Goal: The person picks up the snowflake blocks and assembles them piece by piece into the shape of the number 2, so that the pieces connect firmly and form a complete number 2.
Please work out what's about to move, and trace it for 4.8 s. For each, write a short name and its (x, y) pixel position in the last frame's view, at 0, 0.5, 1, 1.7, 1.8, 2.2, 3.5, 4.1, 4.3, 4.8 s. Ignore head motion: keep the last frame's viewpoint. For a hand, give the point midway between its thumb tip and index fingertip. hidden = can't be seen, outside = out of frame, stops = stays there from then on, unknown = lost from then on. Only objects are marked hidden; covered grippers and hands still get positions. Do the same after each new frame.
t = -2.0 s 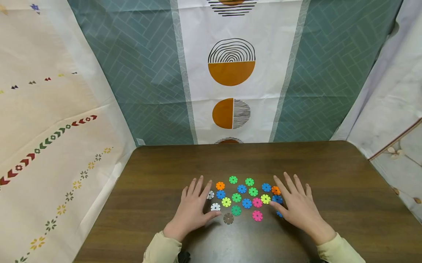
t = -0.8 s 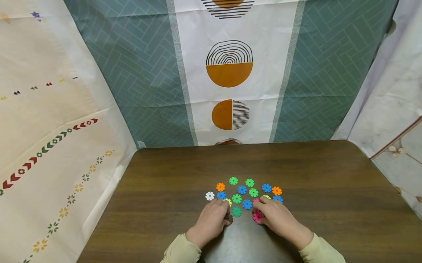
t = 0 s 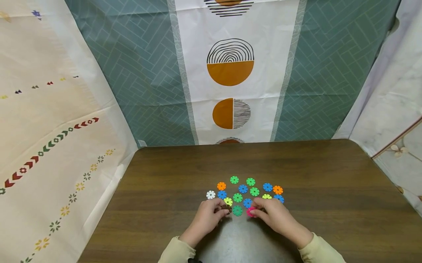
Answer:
pink snowflake block: (252, 212) (242, 209) (241, 209) (239, 211) (238, 210) (236, 211) (227, 206) (229, 207) (230, 207) (232, 209)
left hand: (226, 213) (229, 211) (230, 212) (230, 212) (232, 211) (239, 213) (227, 209) (229, 209) (231, 209) (234, 210)
right hand: (249, 215) (239, 208) (237, 208) (235, 210) (235, 207) (234, 205) (237, 212) (241, 209) stops

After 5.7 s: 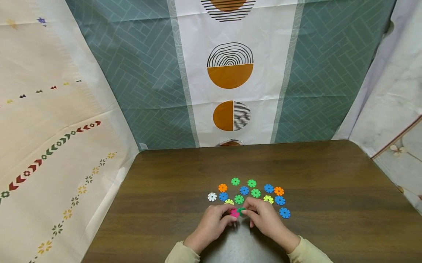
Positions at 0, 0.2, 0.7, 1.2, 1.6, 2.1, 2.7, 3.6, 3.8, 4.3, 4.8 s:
pink snowflake block: (235, 213) (235, 213) (228, 216) (224, 223) (223, 225) (222, 226) (220, 216) hidden hidden hidden hidden
dark green snowflake block: (240, 210) (240, 210) (234, 212) (230, 218) (230, 220) (229, 220) (224, 211) (225, 205) (226, 204) (227, 206) (227, 209)
white snowflake block: hidden hidden hidden (218, 209) (218, 209) (220, 209) (229, 204) (235, 201) (235, 201) (235, 204) (232, 208)
left hand: (236, 216) (236, 215) (230, 218) (227, 224) (226, 226) (226, 227) (222, 217) (224, 209) (224, 209) (225, 207) (228, 210)
right hand: (240, 214) (239, 214) (236, 211) (225, 207) (216, 209) (217, 211) (227, 205) (233, 205) (234, 205) (233, 207) (233, 211)

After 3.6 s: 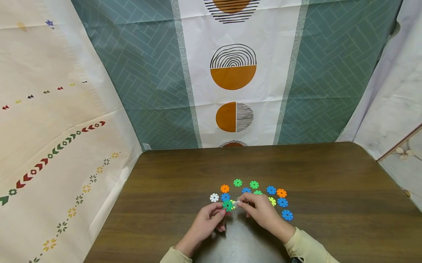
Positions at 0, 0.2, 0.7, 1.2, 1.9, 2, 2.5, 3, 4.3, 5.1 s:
dark green snowflake block: (228, 206) (228, 206) (229, 207) (229, 210) (218, 213) (218, 214) (218, 217) (217, 217) (221, 208) (226, 212)
white snowflake block: (237, 202) (237, 202) (237, 205) (234, 209) (225, 211) (226, 212) (227, 216) (226, 216) (228, 208) (234, 210)
white snowflake block: (214, 197) (214, 197) (214, 197) (214, 197) (214, 197) (214, 197) (214, 197) (218, 200) (237, 207) (241, 212)
left hand: (226, 210) (226, 210) (227, 208) (230, 211) (224, 214) (223, 215) (224, 219) (223, 218) (227, 209) (234, 212)
right hand: (235, 206) (236, 206) (235, 208) (235, 212) (229, 204) (229, 202) (213, 199) (215, 202) (235, 205) (236, 208)

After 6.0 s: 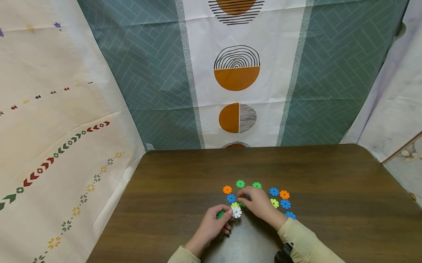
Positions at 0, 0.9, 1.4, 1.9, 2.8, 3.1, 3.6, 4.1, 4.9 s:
dark green snowflake block: (220, 215) (216, 217) (222, 220) (225, 222) (225, 226) (225, 225) (225, 225) (219, 225) (219, 226)
white snowflake block: (236, 212) (229, 209) (228, 205) (230, 207) (231, 212) (232, 211) (232, 210) (223, 208) (220, 208)
blue snowflake block: (231, 198) (232, 198) (238, 202) (238, 205) (237, 210) (237, 209) (237, 209) (230, 206) (228, 206)
left hand: (232, 213) (227, 210) (225, 207) (228, 207) (231, 214) (231, 213) (230, 209) (227, 209) (226, 208)
right hand: (235, 199) (231, 199) (238, 202) (238, 207) (238, 213) (237, 212) (237, 212) (234, 209) (235, 207)

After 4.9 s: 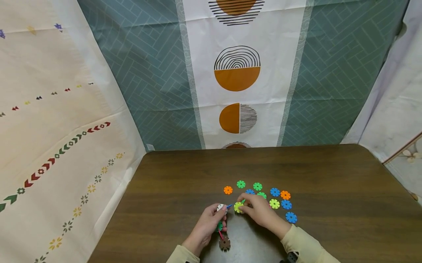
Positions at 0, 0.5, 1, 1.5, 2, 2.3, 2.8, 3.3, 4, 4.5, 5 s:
brown snowflake block: (224, 244) (224, 244) (224, 246) (228, 248) (230, 248) (230, 247) (230, 247) (231, 245) (235, 246) (238, 247) (236, 249)
pink snowflake block: (221, 235) (221, 235) (222, 239) (225, 240) (226, 241) (225, 241) (225, 241) (225, 238) (230, 238) (232, 240) (231, 242)
dark green snowflake block: (220, 226) (221, 227) (221, 229) (221, 231) (221, 232) (220, 233) (220, 233) (220, 230) (224, 230) (227, 234) (225, 234)
yellow snowflake block: (239, 207) (240, 205) (241, 210) (239, 209) (233, 206) (233, 206) (232, 206) (229, 203) (235, 203) (238, 206) (237, 207)
left hand: (226, 209) (228, 210) (232, 213) (234, 210) (231, 209) (231, 209) (230, 209) (227, 206) (232, 201) (235, 204) (234, 206)
right hand: (236, 207) (236, 203) (237, 208) (235, 206) (242, 201) (241, 204) (243, 205) (244, 201) (246, 206) (246, 209) (243, 211)

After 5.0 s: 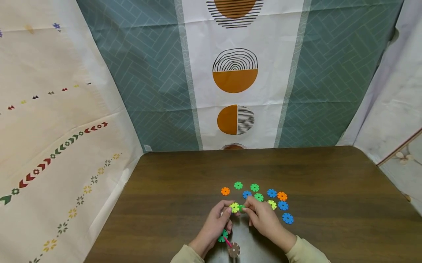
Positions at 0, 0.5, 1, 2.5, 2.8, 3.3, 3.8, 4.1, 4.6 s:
pink snowflake block: (228, 243) (229, 245) (226, 247) (223, 254) (225, 254) (226, 253) (226, 251) (228, 250) (230, 249)
dark green snowflake block: (223, 235) (222, 238) (220, 239) (218, 247) (219, 247) (219, 246) (220, 244) stops
yellow snowflake block: (235, 207) (234, 209) (230, 210) (228, 214) (228, 213) (228, 213) (228, 212) stops
light green snowflake block: (241, 207) (240, 209) (237, 210) (238, 217) (237, 215) (235, 213) (237, 212) stops
orange snowflake block: (226, 191) (226, 191) (226, 191) (225, 192) (232, 196) (239, 198) (244, 203) (246, 206) (248, 210)
left hand: (232, 207) (235, 207) (233, 212) (231, 220) (231, 217) (225, 212) (224, 208) (233, 211) (233, 212)
right hand: (241, 211) (240, 212) (237, 208) (225, 195) (229, 198) (235, 200) (241, 204) (243, 206) (245, 209)

